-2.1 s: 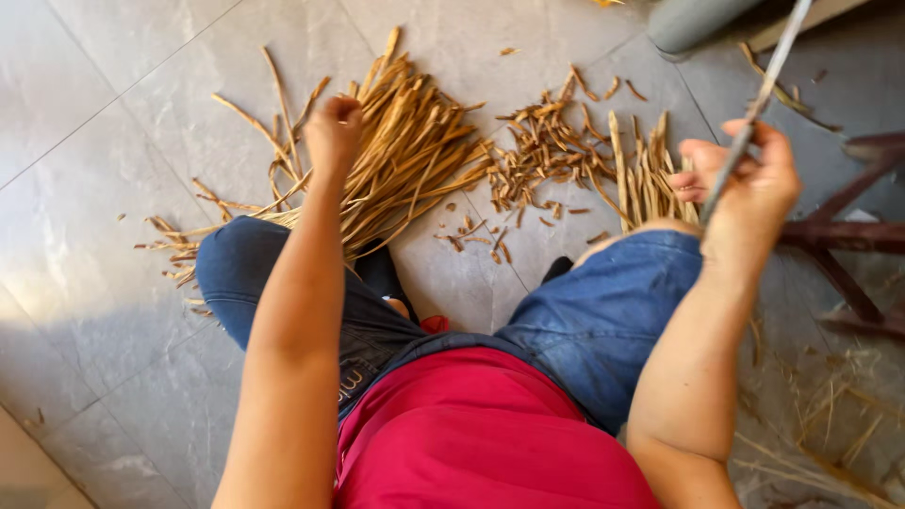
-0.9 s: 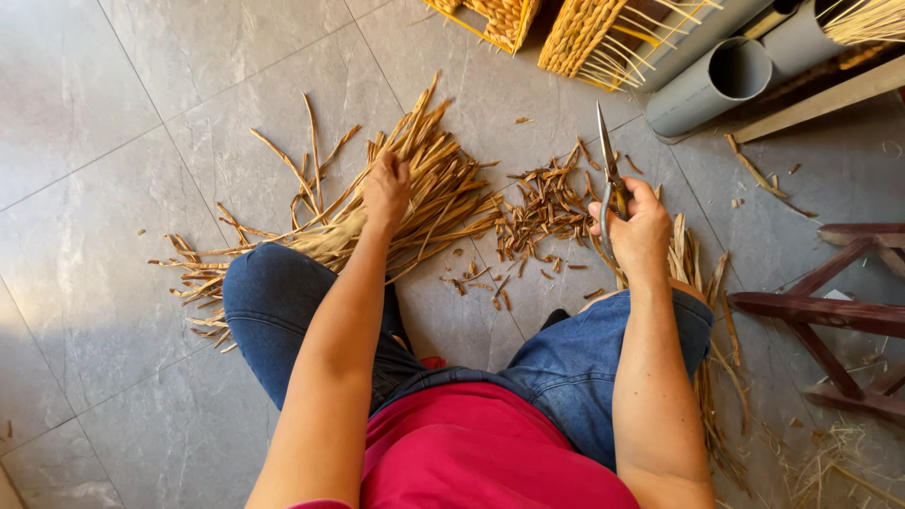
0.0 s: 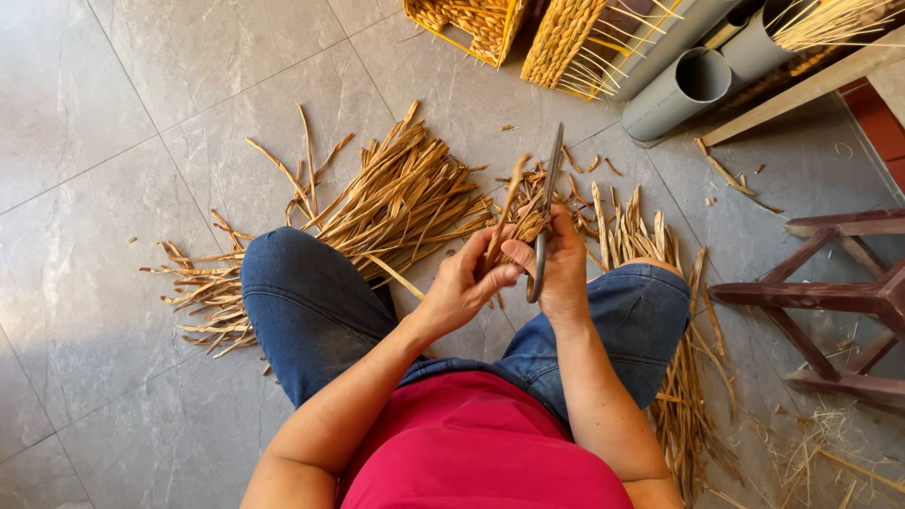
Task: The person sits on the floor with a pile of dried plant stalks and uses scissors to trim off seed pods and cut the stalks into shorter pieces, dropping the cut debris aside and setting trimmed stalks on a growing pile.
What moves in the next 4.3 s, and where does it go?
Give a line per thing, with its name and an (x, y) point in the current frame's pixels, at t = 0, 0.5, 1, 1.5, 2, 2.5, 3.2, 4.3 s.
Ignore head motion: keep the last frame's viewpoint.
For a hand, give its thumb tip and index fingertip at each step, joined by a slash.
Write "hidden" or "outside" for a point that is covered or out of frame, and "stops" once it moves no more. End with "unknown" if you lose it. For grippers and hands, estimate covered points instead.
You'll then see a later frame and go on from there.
large metal scissors: (546, 212) (561, 228) (561, 247) (542, 284) (561, 283) (537, 272) (554, 274) (534, 279)
small bunch of dried stalks: (495, 243) (487, 265) (449, 263) (450, 255) (453, 250) (459, 245) (472, 247) (484, 252)
left hand: (509, 265)/(507, 232) (498, 279)/(507, 266) (470, 259)/(475, 256) (473, 248)/(482, 245) (486, 250)/(490, 245) (467, 248)/(492, 254) (488, 259)/(499, 254) (492, 259)/(489, 250)
right hand: (507, 243)/(529, 212) (512, 253)/(542, 222) (524, 277)/(542, 233) (515, 323)/(523, 274) (532, 322)/(543, 275) (521, 318)/(541, 260) (534, 315)/(543, 271) (516, 326)/(535, 269)

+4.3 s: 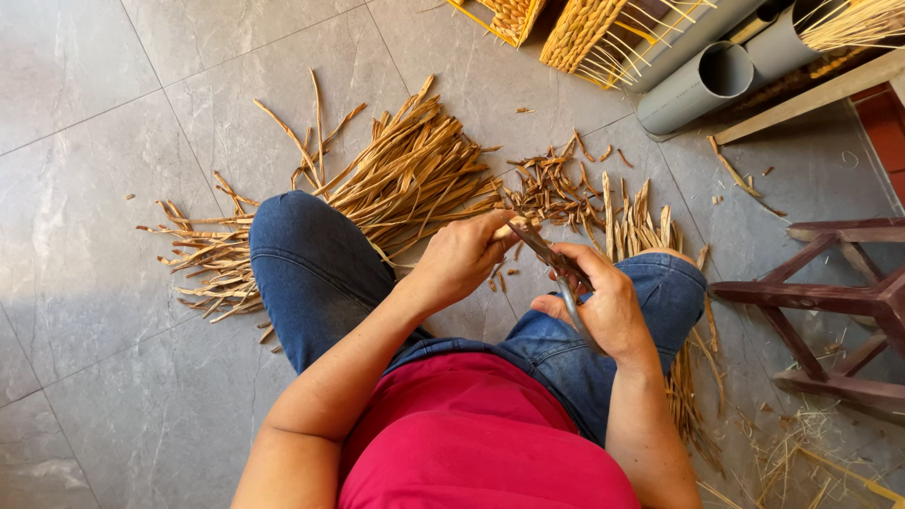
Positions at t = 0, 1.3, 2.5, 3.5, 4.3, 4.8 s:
large metal scissors: (554, 262) outside (639, 161) (604, 162) (557, 183) (547, 189)
small bunch of dried stalks: (506, 230) (830, 279) hidden hidden hidden hidden
bunch of broad dried stalks: hidden hidden (401, 153) (504, 151) (501, 176) (486, 171)
left hand: (515, 237)/(511, 229) (495, 146)/(498, 130) (413, 163)/(405, 158) (500, 177)/(504, 181) (517, 187)/(527, 181) (506, 177)/(508, 173)
right hand: (532, 307)/(556, 252) (847, 280)/(900, 272) (607, 185)/(624, 171) (575, 178)/(590, 162) (522, 214)/(526, 180) (520, 216)/(526, 190)

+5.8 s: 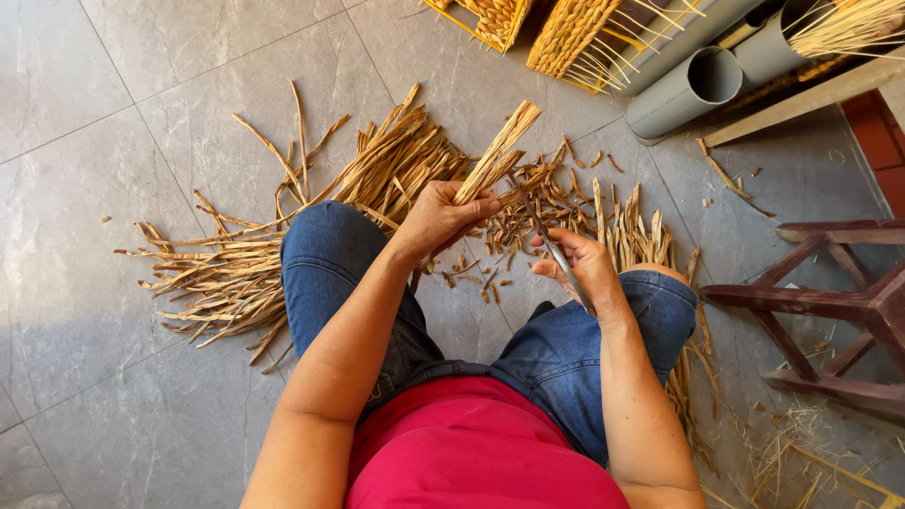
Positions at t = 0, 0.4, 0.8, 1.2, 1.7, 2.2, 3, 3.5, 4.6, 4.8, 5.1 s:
large metal scissors: (546, 238) (541, 239) (540, 242) (590, 205) (569, 212) (597, 203) (605, 206) (598, 211) (514, 218) (515, 218) (517, 229)
bunch of broad dried stalks: (471, 187) (467, 186) (472, 189) (486, 200) (501, 213) (515, 227) (513, 230) (502, 222) (467, 199) stops
left hand: (495, 205)/(498, 205) (487, 202)/(491, 203) (490, 211)/(492, 214) (503, 224)/(509, 217) (517, 235)/(519, 231) (524, 250)/(516, 254) (518, 230)/(527, 258) (518, 227)/(517, 236) (499, 198)/(495, 199) stops
right hand: (532, 269)/(534, 241) (527, 267)/(530, 251) (525, 267)/(526, 249) (546, 238)/(560, 207) (530, 236)/(547, 208) (554, 221)/(579, 195) (561, 236)/(573, 203) (561, 243)/(566, 209) (487, 245)/(515, 212) (488, 244)/(511, 219) (494, 242)/(508, 224)

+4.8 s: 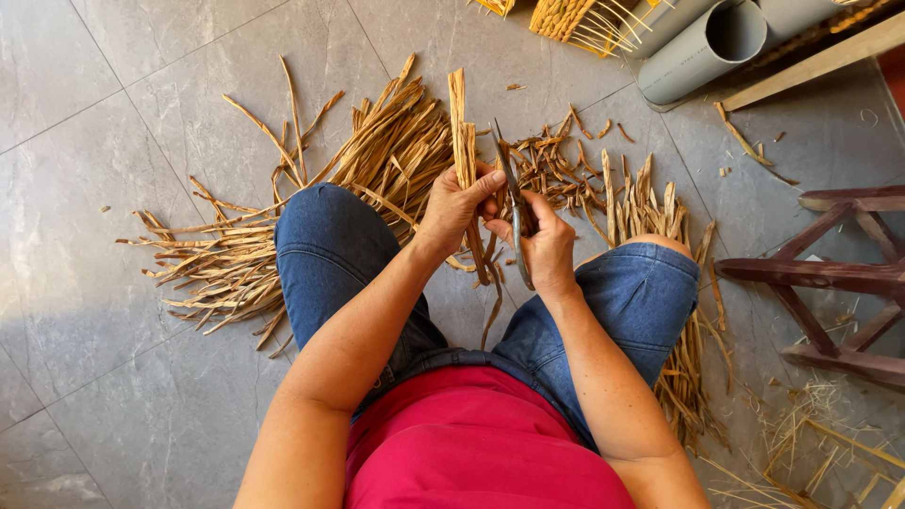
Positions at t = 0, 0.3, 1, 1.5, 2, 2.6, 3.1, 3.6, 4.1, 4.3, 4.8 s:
large metal scissors: (515, 195) (518, 207) (541, 184) (588, 176) (619, 172) (580, 175) (574, 174) (554, 175) (561, 176) (565, 174) (571, 174)
bunch of broad dried stalks: (465, 177) (468, 176) (493, 178) (526, 200) (505, 217) (504, 209) (505, 206) (505, 206) (505, 207) (498, 206) (506, 207)
left hand: (499, 175)/(496, 178) (502, 176)/(500, 178) (514, 188)/(512, 183) (524, 219)/(516, 200) (503, 186)/(507, 188) (519, 201)/(523, 198) (522, 206)/(522, 196) (519, 204)/(512, 207) (514, 203)/(510, 205) (506, 194)/(500, 196) (523, 206)/(522, 209)
right hand: (487, 223)/(511, 196) (493, 222)/(509, 202) (514, 203)/(531, 180) (543, 190)/(580, 162) (566, 191)/(591, 159) (539, 194)/(561, 164) (535, 198)/(567, 161) (529, 205)/(547, 170) (530, 206)/(547, 171) (527, 205)/(549, 170) (536, 199)/(559, 168)

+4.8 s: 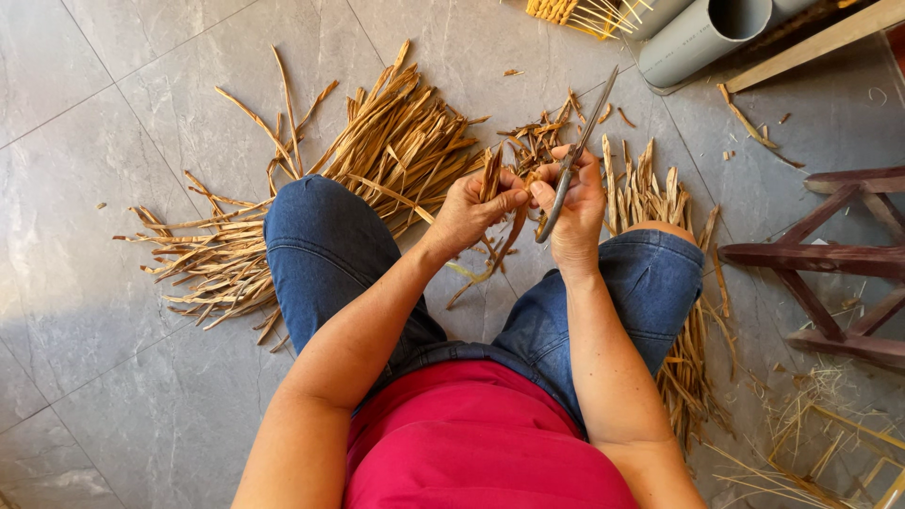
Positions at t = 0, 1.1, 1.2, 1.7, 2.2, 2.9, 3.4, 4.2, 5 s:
large metal scissors: (571, 160) (512, 189) (514, 189) (530, 166) (525, 173) (696, 226) (808, 261) (609, 77) (597, 83)
bunch of broad dried stalks: (505, 195) (474, 172) (472, 172) (496, 179) (501, 200) (870, 295) (780, 290) hidden hidden
left hand: (522, 193)/(522, 197) (486, 149)/(489, 155) (490, 152)/(491, 157) (502, 163)/(514, 158) (516, 178)/(528, 149) (494, 224)/(495, 169) (486, 218)/(482, 174) (351, 122)/(346, 116) (368, 126)/(355, 122)
right hand: (535, 186)/(558, 154) (489, 212)/(503, 186) (494, 212)/(505, 191) (504, 194)/(522, 162) (506, 198)/(525, 165) outside (786, 281)/(828, 261) (582, 111)/(599, 88) (574, 114)/(593, 92)

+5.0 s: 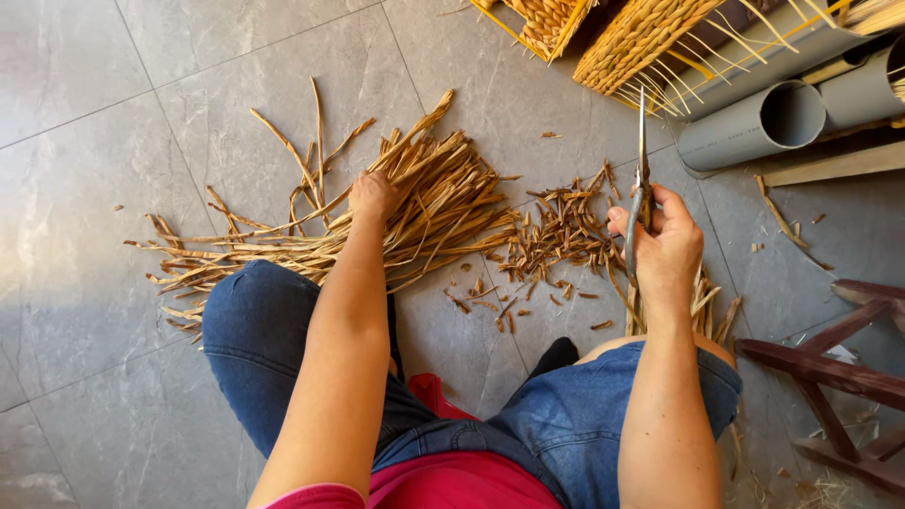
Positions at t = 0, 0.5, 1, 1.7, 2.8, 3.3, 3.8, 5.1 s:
large metal scissors: (641, 184) (659, 176) (672, 203) (660, 214) (677, 221) (614, 243) (657, 234) (666, 232)
few long dried stalks: (389, 158) (472, 95) (582, 234) (585, 248) (566, 253) (541, 230) (563, 238) (563, 251)
left hand: (398, 175)/(386, 169) (480, 111)/(496, 118) (558, 264)/(567, 270) (571, 263)/(585, 280) (581, 271)/(581, 249) (556, 214)/(557, 214) (576, 250)/(568, 246) (576, 253)/(579, 244)
right hand: (613, 211)/(634, 191) (622, 201)/(642, 178) (607, 233)/(635, 200) (602, 240)/(636, 207) (612, 256)/(647, 207) (571, 270)/(602, 214) (595, 242)/(630, 215) (603, 247)/(634, 217)

